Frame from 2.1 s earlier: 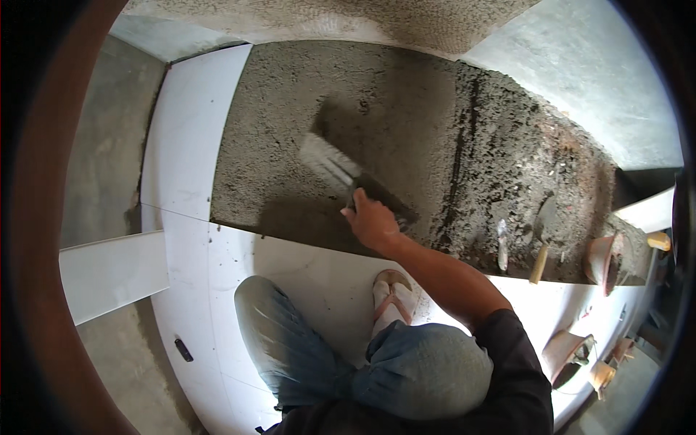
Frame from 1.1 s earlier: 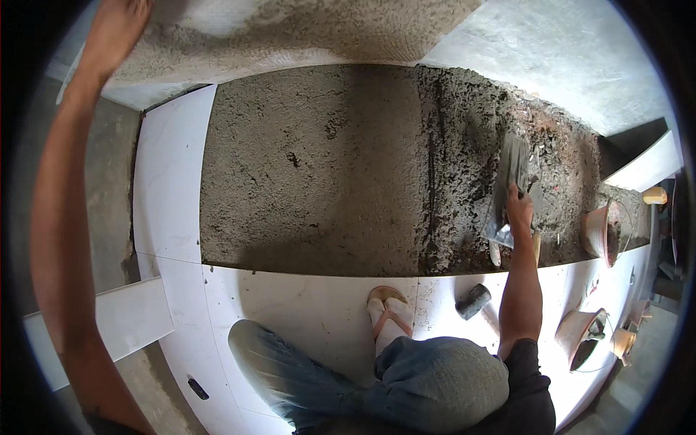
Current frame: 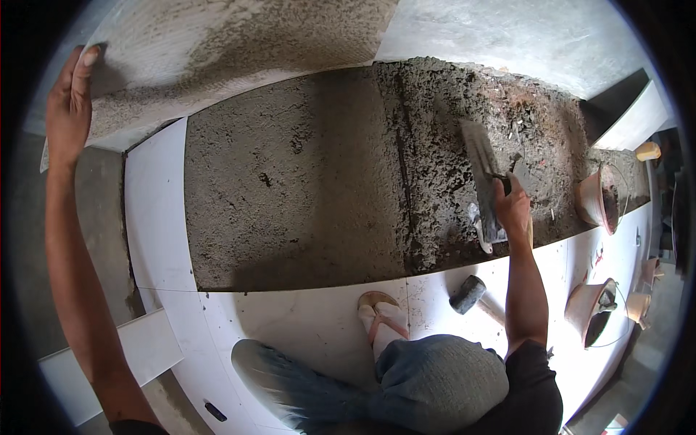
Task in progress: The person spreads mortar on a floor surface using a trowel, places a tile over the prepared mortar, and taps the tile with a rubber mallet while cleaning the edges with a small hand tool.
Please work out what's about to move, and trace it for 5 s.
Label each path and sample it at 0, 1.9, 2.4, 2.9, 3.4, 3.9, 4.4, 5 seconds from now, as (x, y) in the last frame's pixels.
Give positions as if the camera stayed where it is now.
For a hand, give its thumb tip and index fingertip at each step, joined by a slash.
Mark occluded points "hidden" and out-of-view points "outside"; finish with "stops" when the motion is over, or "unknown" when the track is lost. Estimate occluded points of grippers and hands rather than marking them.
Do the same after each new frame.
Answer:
rectangular steel finishing trowel: (485, 183) (384, 114) (345, 125) (379, 119) (440, 118) (490, 162) stops
large white marble-look tile: (234, 52) (230, 48) (238, 39) (228, 44) (239, 35) (282, 187) (271, 206) (274, 203)
right hand: (499, 181)/(511, 173) (377, 109)/(396, 110) (341, 114)/(360, 109) (380, 118)/(401, 115) (436, 115)/(455, 123) (398, 169)/(381, 186) (399, 189)/(405, 198) (403, 179)/(413, 189)

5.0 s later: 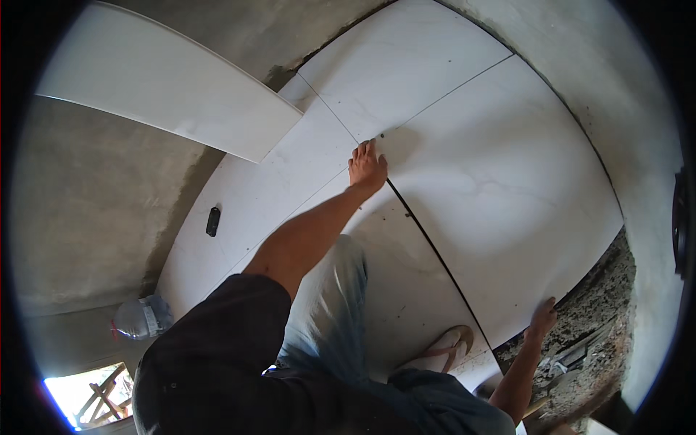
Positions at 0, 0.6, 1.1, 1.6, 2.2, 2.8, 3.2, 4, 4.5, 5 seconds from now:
rubber mallet with wooden handle: (489, 396) (489, 396) (489, 396) (489, 396) (489, 396) hidden hidden hidden hidden (472, 408)
left hand: (381, 156)/(374, 142) (381, 151)/(382, 142) (379, 150)/(377, 147) (438, 145)/(425, 118) (480, 113)/(464, 85) (501, 106)/(488, 78) (507, 118)/(497, 92) (404, 151)/(384, 131) (490, 395)/(512, 387) (425, 190)/(405, 164)
right hand: (555, 295)/(545, 304) (553, 305)/(549, 313) (548, 305)/(551, 311) (596, 256)/(590, 276) (586, 209)/(609, 210) (570, 180)/(595, 183) (529, 153)/(558, 151) (597, 217)/(611, 225) (521, 395)/(518, 394) (455, 421)/(468, 424)

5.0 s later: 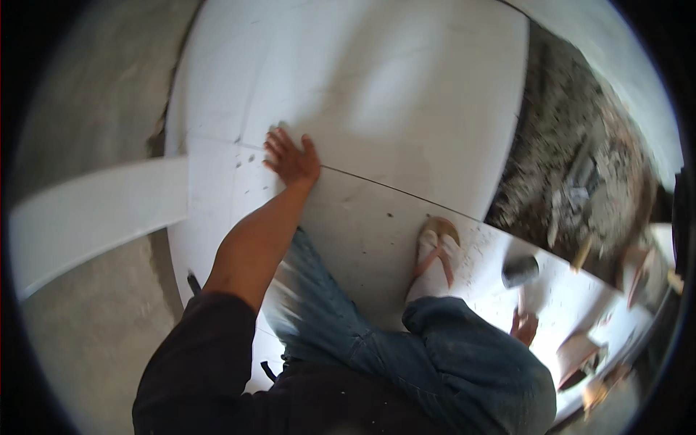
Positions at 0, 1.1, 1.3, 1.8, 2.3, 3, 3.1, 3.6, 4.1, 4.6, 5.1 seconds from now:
rubber mallet with wooden handle: (521, 289) (504, 99) (488, 75) (429, 34) (431, 56) (434, 58) (448, 45) (442, 40) (437, 34) (429, 10) (453, 11)
left hand: (303, 138)/(273, 133) (380, 92)/(356, 65) (336, 86)/(306, 69) (309, 56)/(283, 43) (309, 58)/(283, 45) unknown
right hand: (515, 312)/(530, 307) (504, 142)/(494, 149) (471, 119)/(464, 136) (434, 78)/(440, 97) (449, 94)/(446, 114) (449, 97)/(450, 117) (449, 94)/(449, 115) (450, 78)/(448, 90) (447, 64)/(449, 84) (427, 41)/(424, 63) (436, 36)/(429, 60)

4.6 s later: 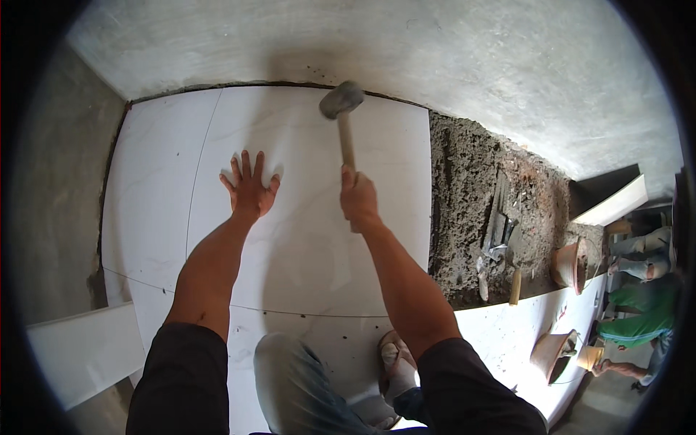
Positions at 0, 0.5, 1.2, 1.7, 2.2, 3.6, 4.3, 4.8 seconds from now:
rubber mallet with wooden handle: (346, 136) (368, 133) (307, 230) stops
small putty knife: (482, 278) (482, 278) (474, 263) (500, 239) (326, 83) (436, 125) (373, 101) (458, 120)
left hand: (275, 177)/(259, 154) (272, 185)/(258, 161) (266, 237)/(246, 214) (269, 246)/(246, 222) (272, 249)/(249, 224) (266, 250)/(241, 227) (268, 251)/(245, 226) (261, 244)/(243, 222)
right hand: (346, 170)/(344, 190) (354, 164)/(349, 187) (465, 279)/(476, 269) (504, 250)/(509, 260) (341, 96)/(340, 89) (455, 146)/(448, 137) (394, 119)/(395, 111) (466, 135)/(466, 130)

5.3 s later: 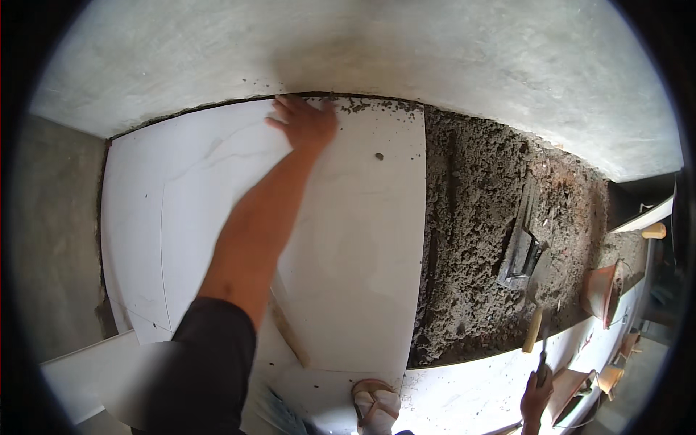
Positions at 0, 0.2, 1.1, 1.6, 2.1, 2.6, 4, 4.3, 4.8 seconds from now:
small putty knife: (543, 357) (538, 365) (413, 132) (411, 122) (492, 146) (417, 129) (533, 230) (475, 261) (411, 114)
left hand: (323, 101)/(285, 92) (375, 103)/(337, 93) (370, 225)/(351, 192) unknown
right hand: (536, 374)/(544, 362) (529, 381)/(536, 362) (446, 164)/(446, 142) (452, 147)/(441, 129) (483, 177)/(487, 158) (445, 161)/(437, 137) (535, 232)/(534, 213) (481, 292)/(482, 274) (436, 138)/(432, 126)

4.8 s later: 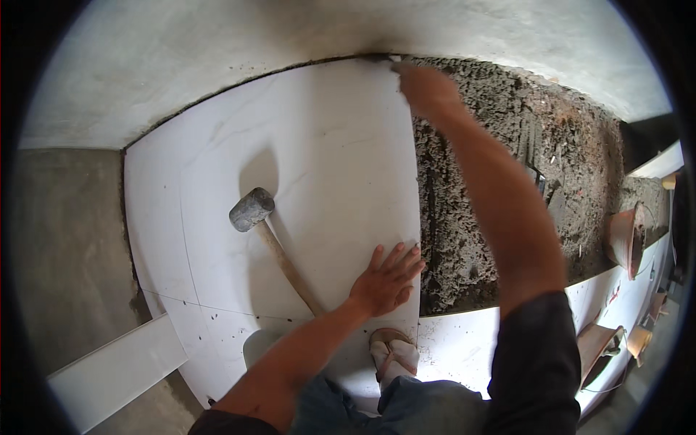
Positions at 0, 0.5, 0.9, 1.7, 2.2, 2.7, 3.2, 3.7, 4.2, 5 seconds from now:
small putty knife: (389, 65) (384, 68) (407, 76) (389, 73) (399, 77) (393, 72) (453, 78) (420, 79) (421, 75) (494, 124)
right hand: (416, 83)/(413, 74) (399, 93)/(396, 80) (417, 107)/(418, 92) (404, 98)/(401, 81) (412, 107)/(411, 85) (408, 106)/(411, 84) (428, 112)/(432, 93) (423, 110)/(423, 88) (431, 106)/(433, 84) (376, 72)/(393, 62)

